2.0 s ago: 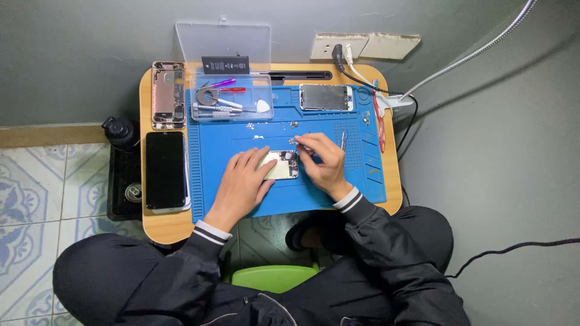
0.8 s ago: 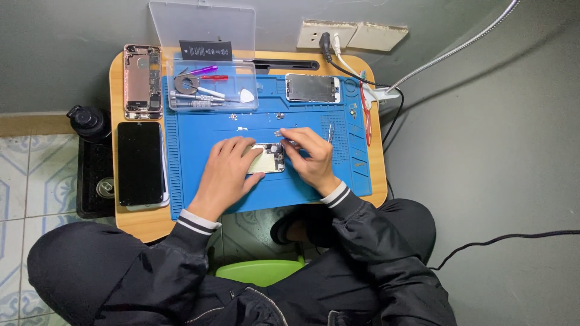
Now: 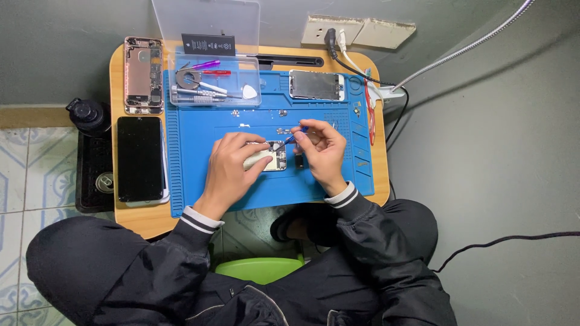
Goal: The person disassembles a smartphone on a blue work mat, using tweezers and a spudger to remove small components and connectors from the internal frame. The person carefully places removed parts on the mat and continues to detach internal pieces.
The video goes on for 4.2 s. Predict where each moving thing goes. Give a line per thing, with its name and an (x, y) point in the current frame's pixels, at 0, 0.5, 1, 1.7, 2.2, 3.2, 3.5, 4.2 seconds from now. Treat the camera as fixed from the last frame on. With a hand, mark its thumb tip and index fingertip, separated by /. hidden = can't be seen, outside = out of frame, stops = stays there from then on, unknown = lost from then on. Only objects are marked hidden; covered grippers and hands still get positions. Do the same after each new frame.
small blue screwdriver: (290, 139) (286, 139) (314, 130) (352, 120) (344, 120) stops
metal tweezers: (335, 135) (335, 135) (335, 135) (335, 135) (328, 146) (317, 123) (309, 130) (306, 133)
left hand: (269, 159)/(269, 150) (272, 159)/(271, 156) (271, 155)/(269, 157) (271, 157)/(270, 158) (269, 154)/(271, 154) (275, 159)/(277, 159) stops
right hand: (297, 133)/(300, 121) (296, 134)/(300, 123) (312, 123)/(319, 121) (350, 123)/(352, 121) (325, 135)/(332, 129) (316, 131)/(307, 132) (309, 138)/(305, 137) (302, 143)/(304, 135)

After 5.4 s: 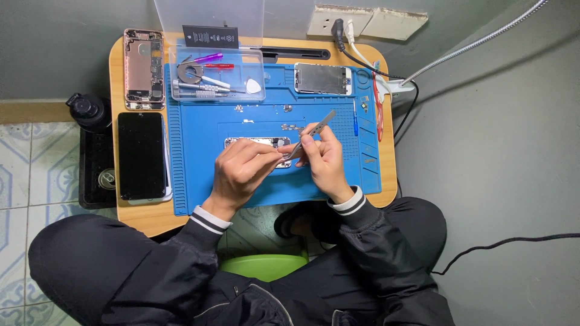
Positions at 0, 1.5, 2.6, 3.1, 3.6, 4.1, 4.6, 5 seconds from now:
metal tweezers: (311, 134) (323, 135) (316, 138) (325, 135) (350, 133) (350, 131) (350, 133) (368, 130)
left hand: (279, 156)/(280, 158) (280, 156)/(283, 157) (283, 159)/(285, 160) (281, 156)/(281, 151) (276, 168)/(277, 149) stops
right hand: (305, 137)/(303, 135) (315, 134)/(307, 140) (302, 139)/(299, 143) (312, 131)/(308, 137) (339, 123)/(337, 128) (338, 124)/(336, 127) (338, 126)/(337, 132) (357, 118)/(355, 118)

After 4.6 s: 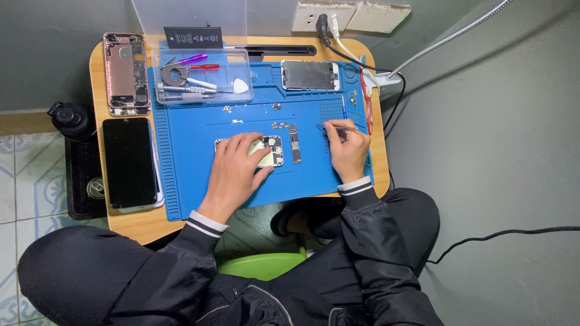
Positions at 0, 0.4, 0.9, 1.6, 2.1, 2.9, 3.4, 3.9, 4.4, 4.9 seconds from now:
small blue screwdriver: (344, 110) (344, 110) (344, 110) (344, 110) (339, 116) (285, 151) (275, 151) (272, 153) (269, 154) (266, 154)
metal tweezers: (341, 129) (357, 124) (332, 107) (326, 124) stops
right hand: (329, 122)/(328, 128) (347, 112)/(345, 113) (335, 119)/(330, 109) (332, 122)/(327, 110) (343, 116)/(350, 118) (288, 139)/(286, 141) (279, 146)/(281, 147) (276, 147)/(278, 147) (278, 147)/(275, 141) (275, 148)/(269, 143)

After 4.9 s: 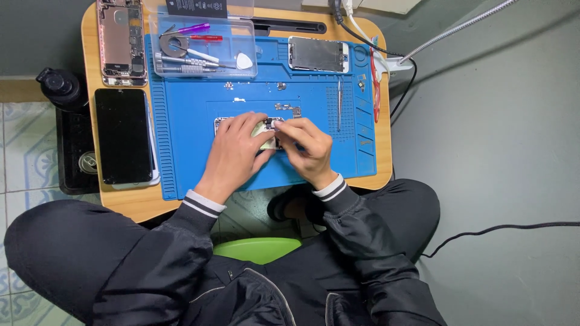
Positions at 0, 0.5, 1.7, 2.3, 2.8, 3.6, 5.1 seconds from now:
small blue screwdriver: (279, 129) (280, 126) (281, 125) (286, 124) (294, 123) (376, 101) (356, 94)
left hand: (270, 149)/(271, 136) (270, 150)/(270, 136) (271, 150)/(272, 136) (270, 150)/(271, 135) (276, 138)/(275, 136) stops
right hand: (279, 130)/(273, 123) (280, 131)/(274, 120) (284, 128)/(279, 116) (287, 127)/(284, 113) (301, 121)/(305, 105) (367, 89)/(370, 92) (330, 118)/(326, 103)

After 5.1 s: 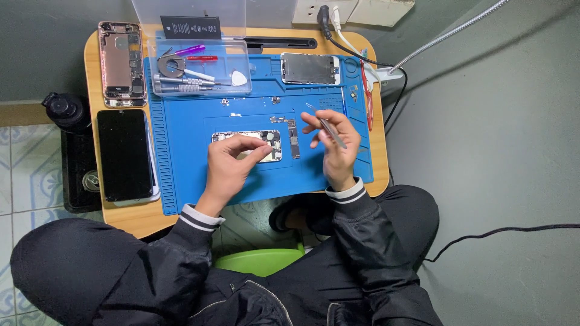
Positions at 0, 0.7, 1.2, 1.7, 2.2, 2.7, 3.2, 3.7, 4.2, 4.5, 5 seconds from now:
metal tweezers: (328, 128) (314, 149) (320, 146) (313, 146) (309, 144) (308, 144) (338, 121) (330, 122) (334, 123) (311, 141) (296, 142)
left hand: (269, 148)/(268, 143) (273, 150)/(270, 145) (276, 151)/(271, 149) (277, 154)/(274, 155) (275, 153)/(273, 157) (274, 153)/(272, 155) (265, 156)/(256, 139) (264, 159)/(254, 143) (267, 160)/(257, 142) stops
right hand: (321, 129)/(317, 115) (292, 146)/(292, 144) (305, 144)/(299, 149) (295, 142)/(288, 155) (291, 142)/(285, 155) (288, 142)/(284, 155) (326, 111)/(318, 123) (317, 114)/(313, 124) (320, 114)/(315, 125) (293, 135)/(292, 137) (289, 137)/(278, 137)

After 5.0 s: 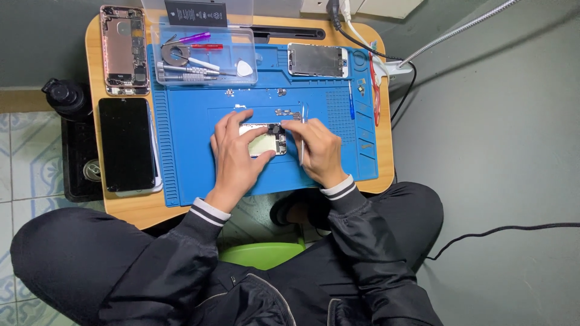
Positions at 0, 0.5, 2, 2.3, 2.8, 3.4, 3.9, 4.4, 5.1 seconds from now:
metal tweezers: (303, 136) (293, 125) (354, 111) (353, 103) (339, 95) (335, 96) (332, 96) (342, 97) (332, 98)
small black phone speaker module: (276, 129) (274, 128) (331, 103) (338, 99) (319, 100) stops
right hand: (295, 130)/(284, 129) (278, 131)/(282, 131) (333, 100)/(348, 96) (338, 97)/(350, 89) (321, 101)/(326, 92) (320, 101)/(323, 94) (318, 100)/(323, 97) (326, 109)/(332, 101) (318, 111)/(325, 100)

